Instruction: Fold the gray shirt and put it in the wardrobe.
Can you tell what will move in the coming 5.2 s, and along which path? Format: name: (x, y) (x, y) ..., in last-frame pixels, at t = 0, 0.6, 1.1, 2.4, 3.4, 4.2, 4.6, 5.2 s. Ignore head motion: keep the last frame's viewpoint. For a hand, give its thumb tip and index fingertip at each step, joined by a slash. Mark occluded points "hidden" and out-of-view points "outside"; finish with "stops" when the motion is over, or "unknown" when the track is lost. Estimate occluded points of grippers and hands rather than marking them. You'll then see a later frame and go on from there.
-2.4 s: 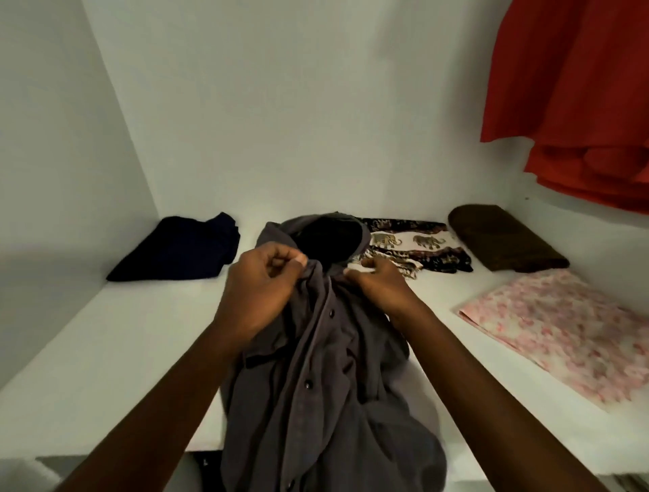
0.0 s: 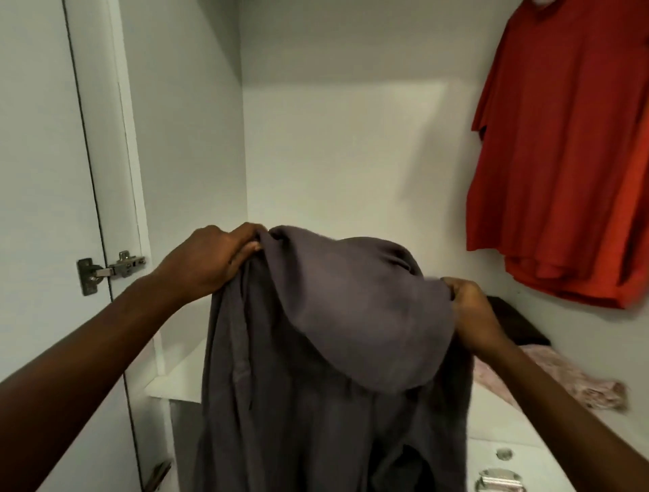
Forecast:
gray hooded shirt: (335, 406) (451, 486) outside (358, 368) (339, 370) (334, 372) (330, 361) (336, 352)
left hand: (258, 245)/(261, 238) (238, 291)/(258, 279) (248, 293)/(262, 291) (275, 270)/(267, 267) (293, 309)/(286, 301) (285, 352)/(294, 350) (284, 326)/(284, 328) (310, 294)/(294, 305)
right hand: (428, 296)/(436, 302) (586, 285)/(586, 270) outside/(620, 310) (437, 281)/(444, 281) (328, 338)/(308, 327) (331, 339)/(322, 344) (360, 288)/(356, 306) (369, 302)/(375, 308)

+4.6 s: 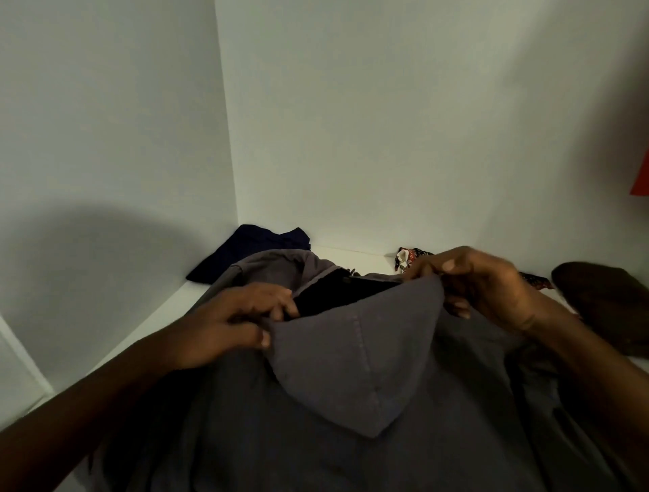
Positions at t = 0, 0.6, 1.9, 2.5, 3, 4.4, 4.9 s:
gray hooded shirt: (365, 426) (375, 390) (359, 401) (315, 392) (317, 376) (367, 407) (376, 415)
left hand: (272, 333)/(274, 333) (329, 265)/(295, 285) (343, 332)/(328, 281) (171, 340)/(163, 345) (169, 259)/(135, 256) (351, 456)/(333, 407) (154, 455)/(153, 436)
right hand: (439, 268)/(420, 297) (441, 284)/(453, 298) (356, 324)/(370, 283) (256, 315)/(258, 306) (263, 311)/(268, 307) (290, 256)/(271, 257) (333, 255)/(318, 234)

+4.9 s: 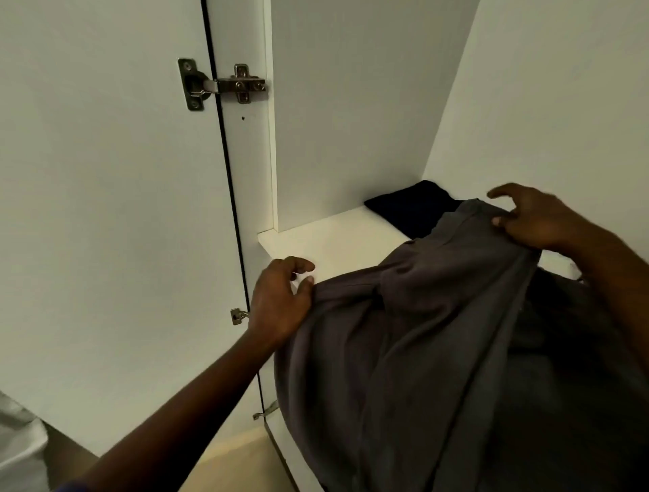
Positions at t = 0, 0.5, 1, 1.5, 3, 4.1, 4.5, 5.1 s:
gray hooded shirt: (461, 365) (450, 388) (452, 420) (477, 430) (524, 428) (502, 434) (520, 464) (506, 423)
left hand: (309, 279)/(313, 269) (305, 326)/(303, 306) (290, 321)/(277, 315) (270, 362)/(270, 343) (432, 249)/(424, 237) (477, 240)/(463, 252) (491, 276)/(486, 266) (509, 261)/(514, 232)
right hand: (496, 222)/(492, 199) (374, 297)/(359, 290) (386, 260)/(383, 262) (404, 274)/(389, 255) (505, 310)/(509, 321) (484, 372)/(479, 381) (554, 385)/(557, 391) outside

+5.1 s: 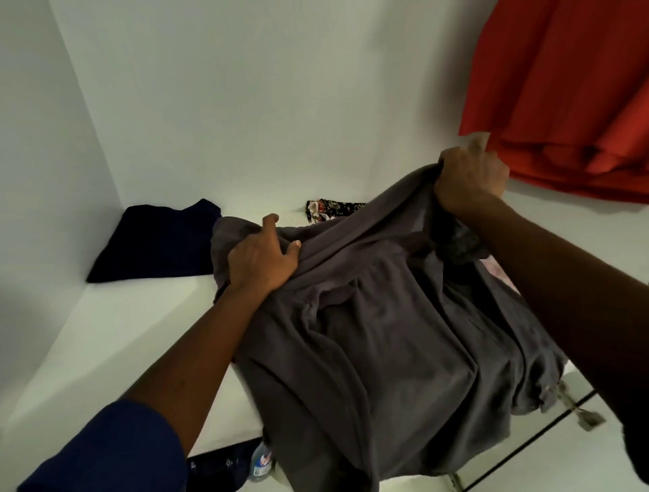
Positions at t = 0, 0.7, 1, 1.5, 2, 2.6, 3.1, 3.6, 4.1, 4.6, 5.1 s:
gray hooded shirt: (385, 335) (379, 324) (382, 356) (397, 335) (419, 358) (451, 379) (426, 375) (435, 385) (424, 373) (433, 390) (422, 399)
left hand: (299, 238)/(280, 214) (297, 224)/(297, 226) (313, 231)/(302, 235) (277, 318)/(252, 350) (251, 360)/(227, 348) (272, 439)/(263, 432) (283, 462)/(289, 443) (330, 489)/(320, 467) outside (349, 388)/(370, 389) (358, 378)/(377, 384)
right hand: (448, 178)/(452, 172) (423, 192)/(445, 180) (334, 291)/(351, 316) (348, 297)/(344, 325) (342, 305)/(339, 321) (380, 392)/(384, 383) (362, 448)/(364, 448) (386, 487)/(384, 484) outside outside outside

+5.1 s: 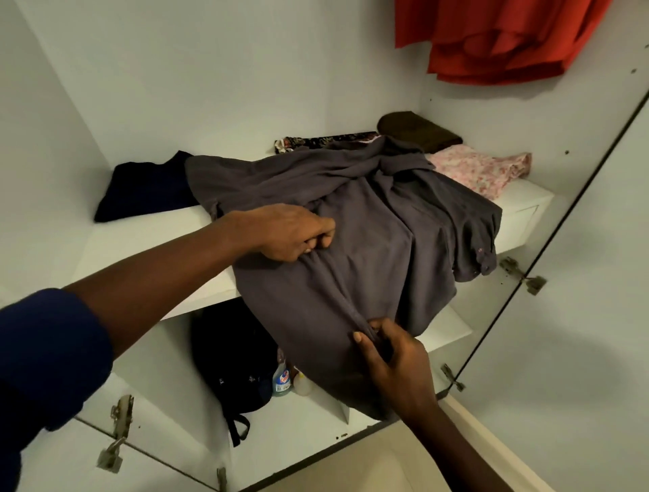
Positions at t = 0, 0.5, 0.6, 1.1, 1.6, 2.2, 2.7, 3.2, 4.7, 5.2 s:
gray hooded shirt: (355, 249) (352, 249) (348, 249) (327, 229) (338, 232) (344, 218) (334, 219) (333, 230) (339, 232) (328, 219)
left hand: (308, 245)/(323, 246) (328, 237)/(343, 238) (326, 237)/(338, 236) (301, 163)/(303, 157) (286, 169)/(281, 160) (271, 152)/(273, 150) (242, 139)/(242, 130) (226, 179)/(224, 181) (230, 167)/(210, 164) (271, 226)/(240, 213)
right hand: (362, 333)/(363, 332) (383, 322)/(378, 321) (381, 324)/(379, 324) (374, 223)/(373, 228) (391, 141)/(389, 133) (364, 117)/(378, 116) (339, 149)/(331, 131) (278, 264)/(298, 269) (318, 182)/(336, 199) (345, 219)/(348, 234)

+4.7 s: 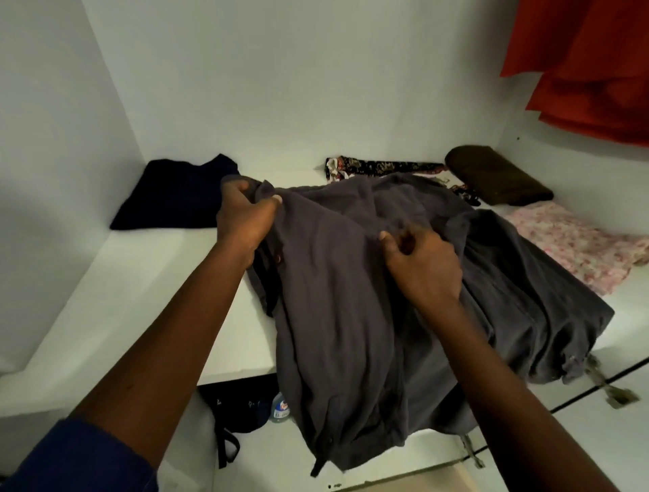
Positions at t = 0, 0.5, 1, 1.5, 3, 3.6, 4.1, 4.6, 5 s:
gray hooded shirt: (396, 304) (393, 300) (440, 308) (453, 320) (468, 332) (448, 333) (387, 282) (400, 267) (399, 269)
left hand: (277, 195)/(254, 185) (316, 298)/(279, 267) (358, 378)/(313, 336) (373, 449)/(363, 415) (410, 452)/(365, 478) (520, 285)/(499, 283) (465, 240)/(469, 239) (483, 263)/(491, 263) (486, 271)/(500, 267)
right hand: (382, 237)/(400, 261) (413, 299)/(413, 320) (430, 338)/(446, 328) (389, 460)/(385, 429) (460, 406)/(460, 413) (539, 292)/(543, 288) (575, 258)/(589, 256) (521, 280)/(533, 280) (523, 290)/(537, 285)

